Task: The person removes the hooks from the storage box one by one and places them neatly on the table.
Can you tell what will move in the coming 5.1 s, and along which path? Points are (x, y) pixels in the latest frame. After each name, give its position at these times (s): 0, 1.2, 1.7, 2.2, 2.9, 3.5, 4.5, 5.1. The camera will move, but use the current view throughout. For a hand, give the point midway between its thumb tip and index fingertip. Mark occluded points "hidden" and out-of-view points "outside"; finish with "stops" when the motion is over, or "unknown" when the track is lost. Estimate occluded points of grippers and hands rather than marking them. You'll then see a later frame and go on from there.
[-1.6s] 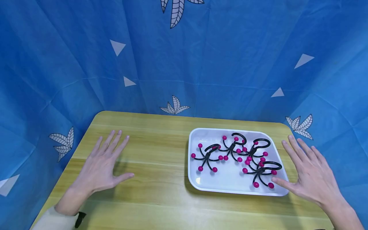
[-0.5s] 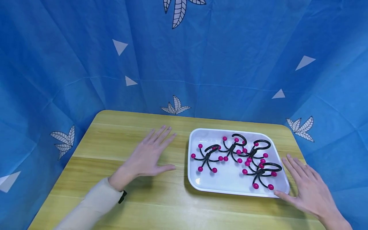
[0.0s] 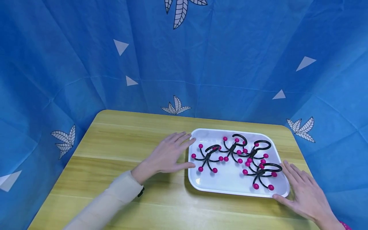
black hook with pink ball tips: (208, 157) (208, 157) (208, 157) (208, 157) (208, 151) (198, 144) (171, 140) (171, 143)
left hand: (197, 151) (214, 149) (215, 148) (214, 147) (214, 141) (203, 133) (173, 128) (172, 132)

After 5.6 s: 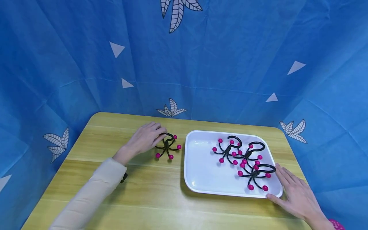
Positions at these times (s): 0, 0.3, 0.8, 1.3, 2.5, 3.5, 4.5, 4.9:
left hand: (168, 134) (168, 134) (176, 131) (199, 134) (235, 142) (239, 140) (232, 139) (229, 139)

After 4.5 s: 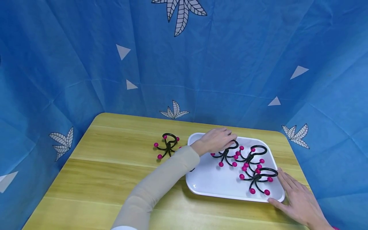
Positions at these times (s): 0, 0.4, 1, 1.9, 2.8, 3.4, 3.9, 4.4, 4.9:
black hook with pink ball tips: (227, 151) (223, 150) (222, 151) (207, 154) (185, 160) (170, 171) (165, 177) (165, 177) (162, 179)
left hand: (234, 142) (231, 141) (228, 142) (213, 144) (188, 149) (174, 159) (169, 165) stops

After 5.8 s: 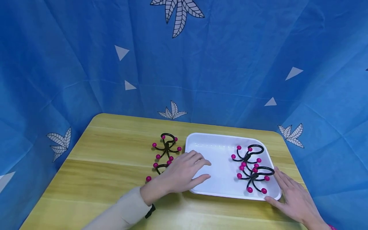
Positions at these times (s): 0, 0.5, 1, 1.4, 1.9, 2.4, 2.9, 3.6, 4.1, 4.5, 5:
black hook with pink ball tips: (247, 157) (247, 157) (247, 157) (247, 157) (247, 157) (247, 157) (248, 157) (244, 157) (239, 153) (238, 153) (233, 153)
left hand: (211, 170) (236, 167) (250, 159) (256, 150) (252, 144) (255, 145) (260, 146) (255, 146) (248, 143) (247, 142) (242, 142)

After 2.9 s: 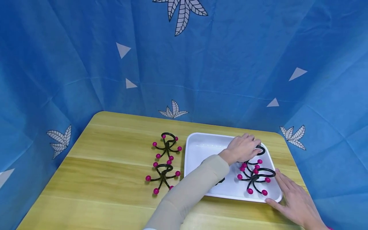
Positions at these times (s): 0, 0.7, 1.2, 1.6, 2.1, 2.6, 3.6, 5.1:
black hook with pink ball tips: (249, 158) (245, 158) (240, 154) (239, 154) (235, 154) (225, 155) (185, 134) (132, 131)
left hand: (261, 147) (256, 147) (250, 144) (249, 143) (244, 143) (233, 142) (188, 119) (130, 118)

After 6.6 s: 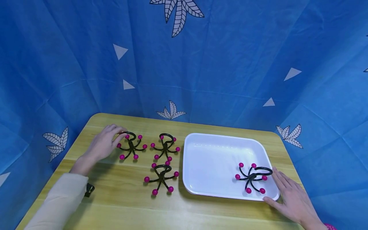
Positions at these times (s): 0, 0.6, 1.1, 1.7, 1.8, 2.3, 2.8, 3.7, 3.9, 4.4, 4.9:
left hand: (129, 133) (142, 132) (168, 140) (201, 155) (207, 157) (236, 168) (259, 172) (263, 164) (263, 166) (266, 169) (263, 166)

